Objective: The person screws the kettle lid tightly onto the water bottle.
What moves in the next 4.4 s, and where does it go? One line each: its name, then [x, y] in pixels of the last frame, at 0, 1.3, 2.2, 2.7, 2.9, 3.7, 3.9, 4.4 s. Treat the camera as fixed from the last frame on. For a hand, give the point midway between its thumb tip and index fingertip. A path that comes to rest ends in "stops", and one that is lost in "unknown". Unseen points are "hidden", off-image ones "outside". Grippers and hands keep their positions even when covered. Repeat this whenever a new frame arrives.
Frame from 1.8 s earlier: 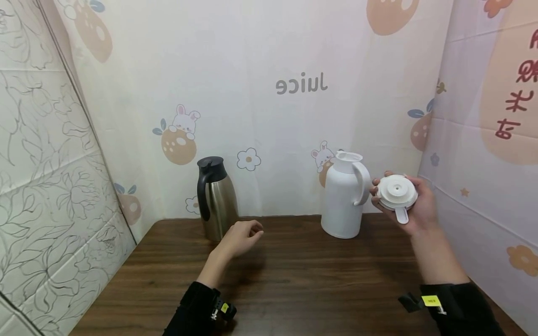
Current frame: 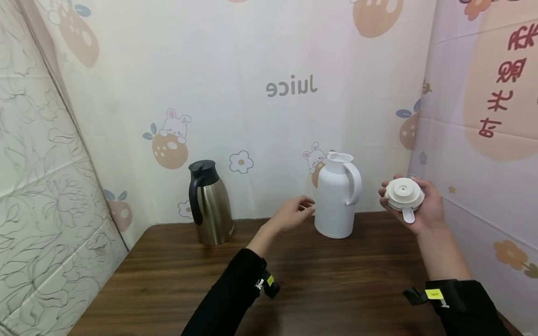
white thermos jug: [336, 196] [336, 196] [338, 201] [338, 204] [338, 204] [336, 207] [333, 209] [331, 212]
left hand: [325, 206] [364, 183] [354, 189] [342, 190] [351, 189] [338, 190] [327, 189] [320, 190]

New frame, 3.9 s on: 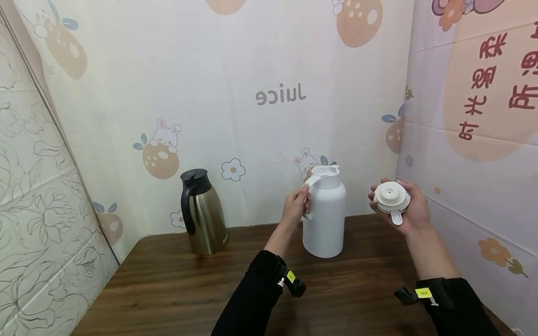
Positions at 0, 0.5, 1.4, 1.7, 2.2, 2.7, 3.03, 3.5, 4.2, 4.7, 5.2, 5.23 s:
white thermos jug: [324, 213] [322, 215] [300, 232] [292, 237] [284, 245] [281, 248] stops
white screw-on lid: [391, 197] [391, 197] [387, 198] [384, 199] [382, 200] [378, 200] [366, 198] [357, 194] [327, 176] [304, 175] [284, 179] [283, 180]
left hand: [318, 193] [311, 194] [280, 208] [271, 213] [259, 223] [255, 226] stops
right hand: [401, 182] [402, 182] [396, 183] [393, 184] [391, 184] [385, 184] [374, 183] [363, 178] [329, 164] [301, 165] [279, 174] [278, 175]

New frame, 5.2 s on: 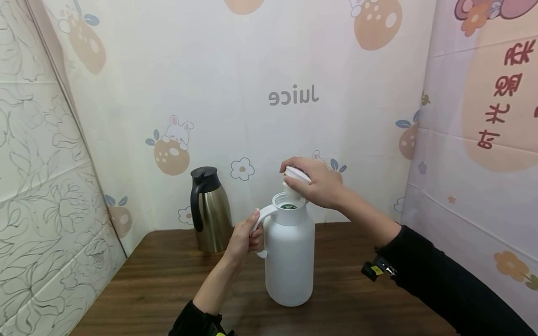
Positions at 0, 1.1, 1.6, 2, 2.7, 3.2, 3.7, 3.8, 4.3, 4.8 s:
white screw-on lid: [296, 182] [288, 195] [287, 198] [286, 200] [286, 200] [286, 198] stops
right hand: [292, 176] [279, 195] [277, 199] [277, 201] [276, 200] [276, 197] [279, 194] [280, 194] [276, 192] [277, 189]

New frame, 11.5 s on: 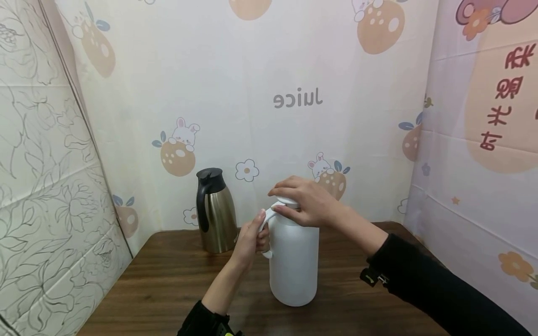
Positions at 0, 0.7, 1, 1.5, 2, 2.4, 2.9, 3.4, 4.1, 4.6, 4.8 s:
right hand: [279, 204] [276, 196] [277, 194] [282, 197] [285, 201] [283, 197] [283, 193] [286, 186] [282, 196] [282, 193] [286, 197]

